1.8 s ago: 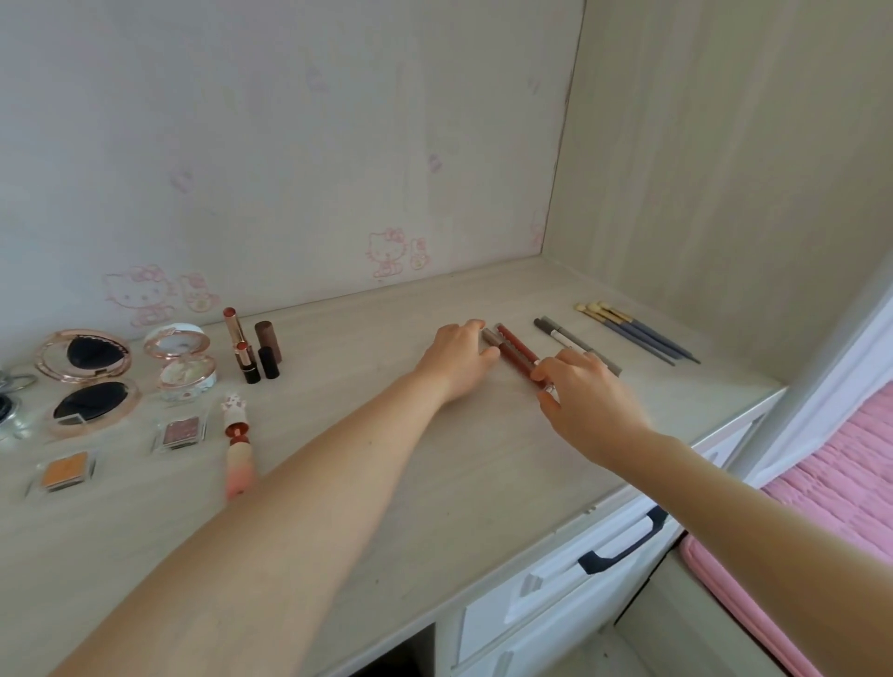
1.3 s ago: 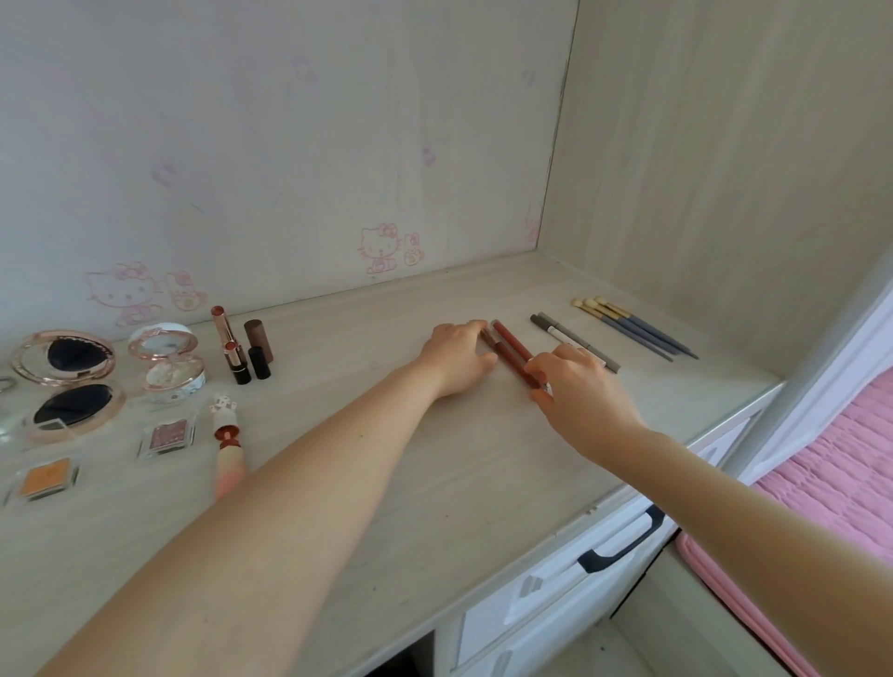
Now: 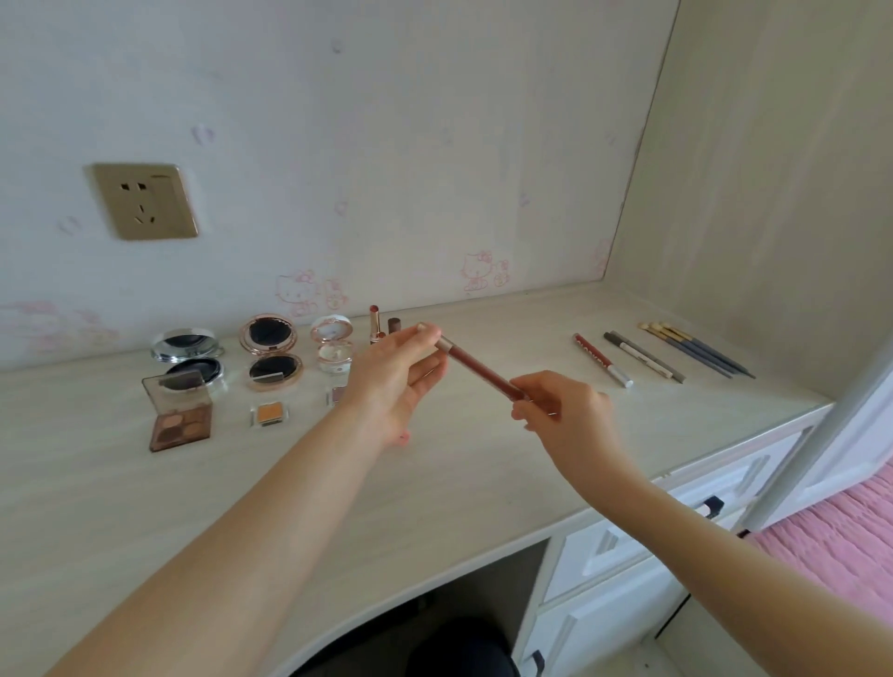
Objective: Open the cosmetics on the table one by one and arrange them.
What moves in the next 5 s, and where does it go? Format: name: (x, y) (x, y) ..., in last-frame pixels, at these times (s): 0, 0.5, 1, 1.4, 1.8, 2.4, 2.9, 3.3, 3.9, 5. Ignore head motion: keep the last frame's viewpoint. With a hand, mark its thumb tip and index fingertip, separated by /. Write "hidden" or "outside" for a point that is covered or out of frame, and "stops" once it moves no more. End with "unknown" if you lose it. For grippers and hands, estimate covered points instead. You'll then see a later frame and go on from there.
brown-red lip gloss with rose-gold cap: (480, 368) (347, 368) (289, 420) (294, 451) (296, 455) (303, 458) (304, 459) (306, 458) (311, 445) (442, 409)
left hand: (440, 334)/(436, 333) (365, 383)/(373, 374) (292, 433)/(300, 410) (284, 464)/(280, 445) (288, 466)/(291, 449) (295, 470)/(293, 452) (297, 473)/(295, 454) (297, 473)/(291, 451) (295, 466)/(290, 440) (460, 483)/(458, 417)
right hand: (523, 403)/(508, 387) (396, 418)/(387, 423) (337, 430)/(334, 423) (329, 435)/(323, 461) (339, 448)/(323, 450) (314, 461)/(327, 432) (321, 431)/(339, 446) (326, 455)/(337, 430) (359, 435)/(340, 424) (432, 348)/(423, 341)

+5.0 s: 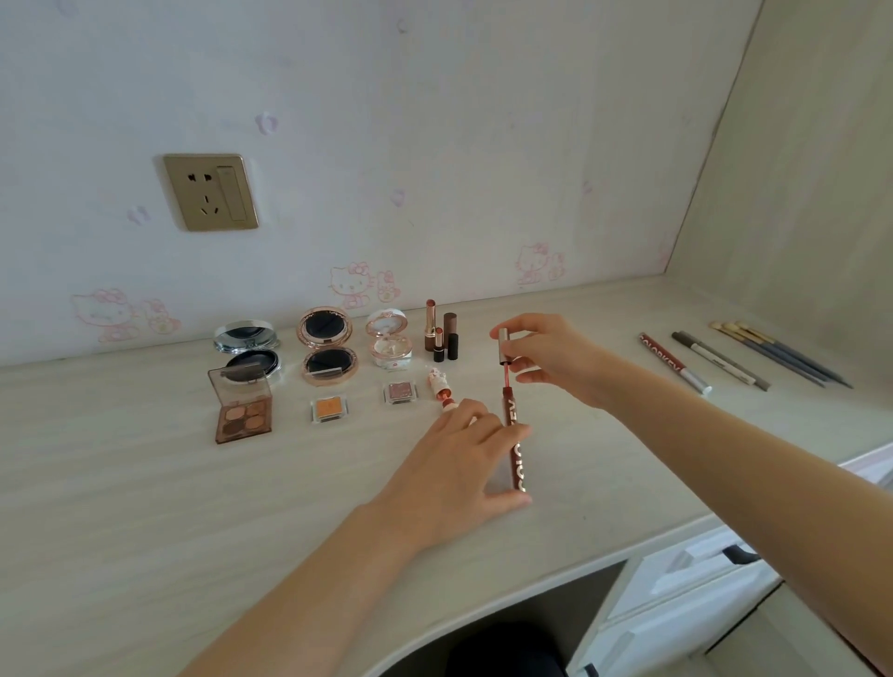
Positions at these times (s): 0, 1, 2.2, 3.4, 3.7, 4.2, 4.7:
brown-red lip gloss with rose-gold cap: (511, 412) (475, 409) (459, 399) stops
red lip gloss with silver cap: (674, 364) (674, 364) (674, 364) (681, 364) (681, 369) (664, 371) (586, 383)
left hand: (533, 493)/(529, 421) (518, 471)/(499, 441) (521, 436)/(515, 428) (642, 346)/(672, 327) (648, 352)/(665, 343) (633, 366)/(632, 363) (566, 376)/(562, 386)
right hand: (499, 347)/(488, 339) (446, 372)/(448, 362) (566, 413)/(553, 395) (696, 375)/(704, 377) (700, 377)/(702, 380) (696, 378)/(693, 375) (642, 379)/(625, 396)

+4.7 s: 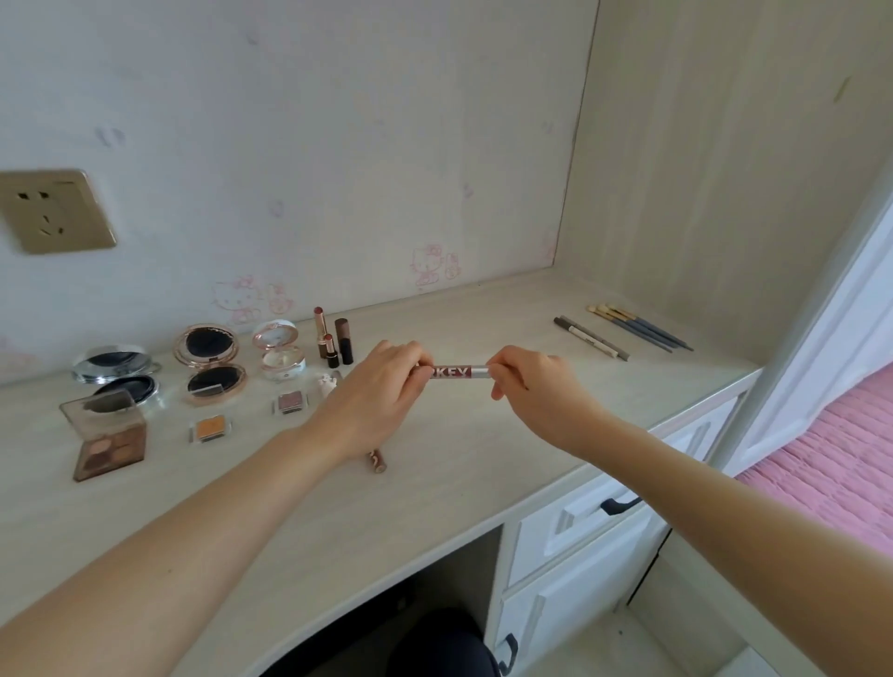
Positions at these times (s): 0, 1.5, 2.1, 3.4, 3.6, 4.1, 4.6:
red lip gloss with silver cap: (449, 371) (255, 485) (250, 477) (263, 451) (271, 451) (384, 408) (400, 408)
left hand: (430, 367)/(431, 377) (222, 499)/(233, 484) (215, 496)/(224, 480) (203, 496)/(221, 469) (216, 502)/(215, 479) (390, 468)/(389, 439) (422, 474)/(411, 425)
right hand: (500, 361)/(488, 379) (287, 485)/(274, 465) (267, 480)/(263, 453) (301, 422)/(285, 415) (314, 404)/(306, 384) (373, 336)/(371, 335) (377, 344)/(376, 345)

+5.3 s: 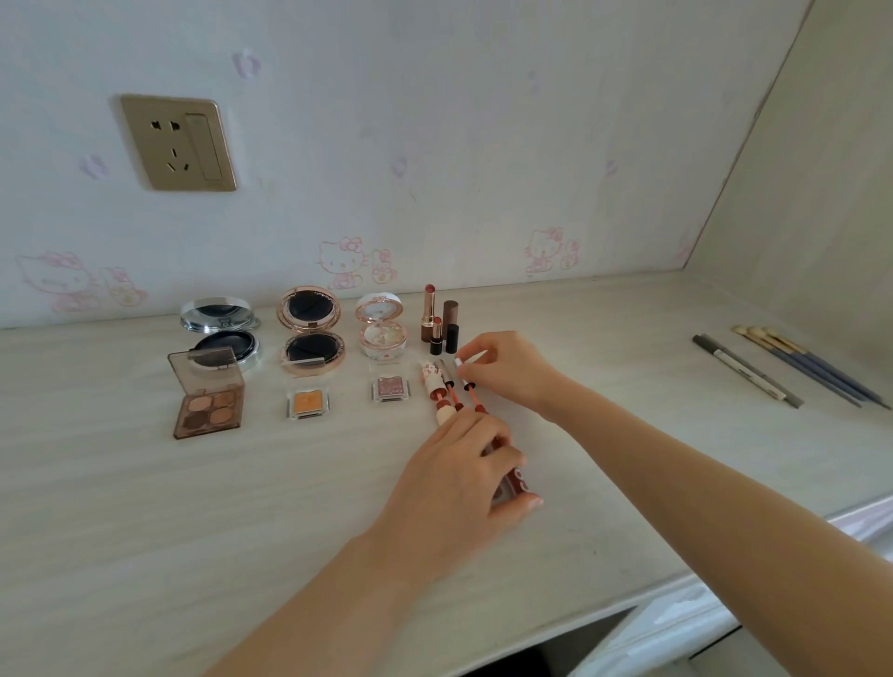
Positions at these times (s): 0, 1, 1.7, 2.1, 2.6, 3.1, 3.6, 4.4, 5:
white eyeliner pen: (741, 368) (741, 368) (741, 368) (741, 368) (741, 368) (744, 370) (723, 382) (638, 418) (431, 426)
left hand: (541, 495)/(522, 463) (536, 485)/(521, 447) (563, 473)/(547, 441) (665, 423)/(667, 405) (708, 370)/(706, 349) (704, 353)/(707, 336) (682, 362)/(684, 364) (577, 407)/(601, 405) (368, 408)/(387, 390)
right hand: (459, 364)/(454, 359) (478, 361)/(471, 352) (626, 448)/(612, 421) (721, 451)/(705, 417) (784, 403)/(768, 383) (775, 384)/(766, 369) (767, 393)/(764, 386) (705, 436)/(686, 424) (492, 462)/(483, 451)

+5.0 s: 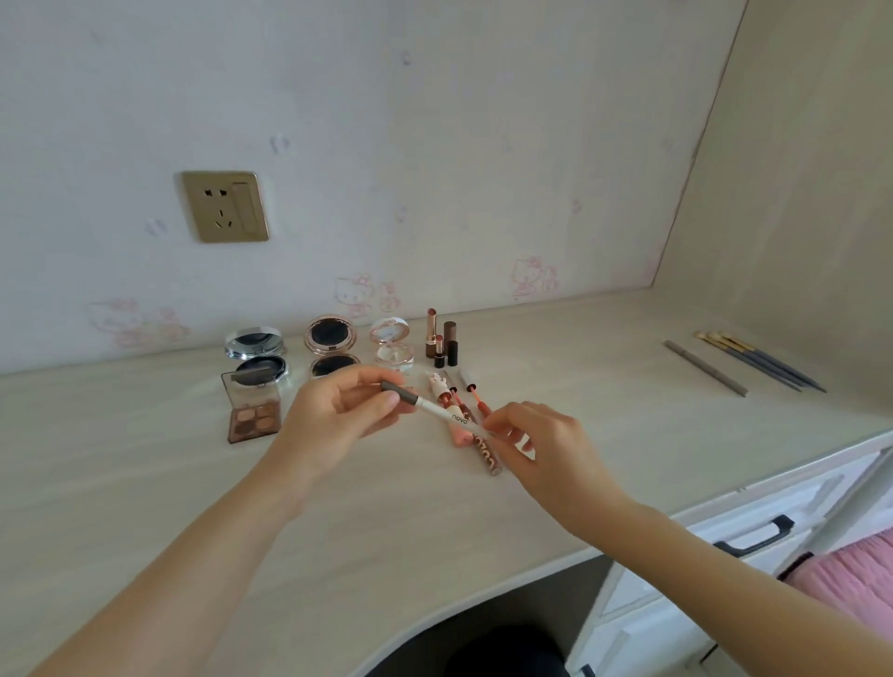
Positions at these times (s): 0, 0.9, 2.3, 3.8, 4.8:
white eyeliner pen: (440, 412) (329, 420) (346, 463) (314, 450) (485, 419)
dark gray eyeliner cap: hidden hidden hidden (404, 442) (532, 401)
left hand: (391, 399)/(404, 385) (331, 421)/(334, 408) (359, 460)/(343, 473) (316, 443)/(312, 458) (497, 409)/(502, 397)
right hand: (489, 439)/(482, 431) (358, 463)/(352, 463) (379, 461)/(372, 454) (402, 449)/(393, 436) (535, 406)/(528, 388)

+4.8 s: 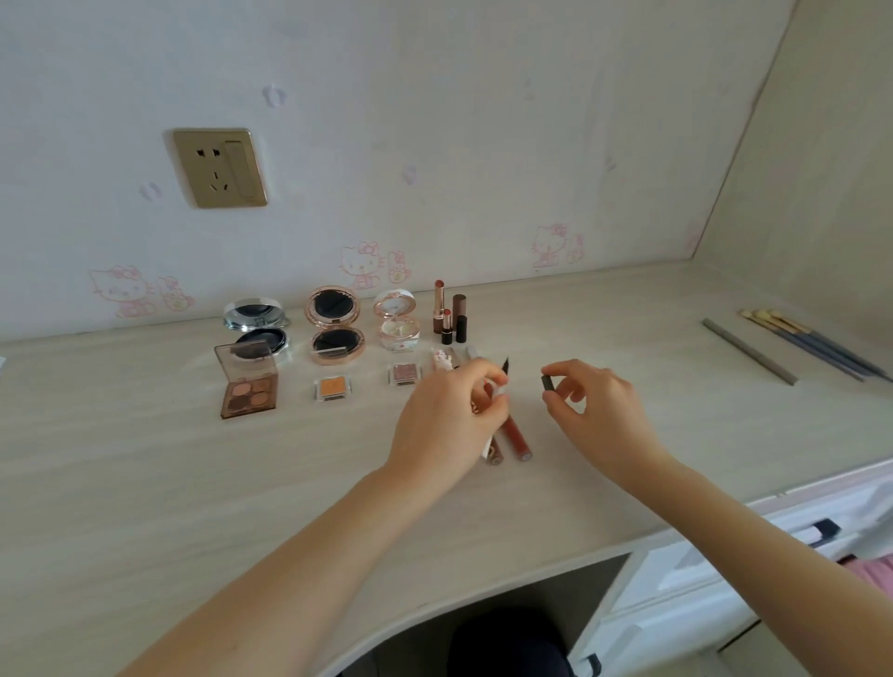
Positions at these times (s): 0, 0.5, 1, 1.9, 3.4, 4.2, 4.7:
white eyeliner pen: (494, 402) (539, 405) (533, 415) (505, 395) (515, 382) stops
dark gray eyeliner cap: (548, 382) (564, 392) (563, 398) (515, 384) (520, 377) (520, 377) hidden
slim gray eyebrow pencil: (748, 350) (748, 350) (748, 350) (748, 350) (762, 359) (720, 369) (670, 371)
left hand: (503, 393)/(510, 381) (543, 383)/(530, 393) (569, 437)/(550, 401) (528, 405)/(509, 396) (745, 330)/(739, 307) (673, 341)/(676, 342) (608, 348)/(616, 347)
right hand: (548, 391)/(542, 370) (560, 389)/(556, 375) (574, 402)/(562, 386) (529, 388)/(514, 378) (785, 363)/(780, 350) (780, 382)/(770, 376) (737, 397)/(726, 384)

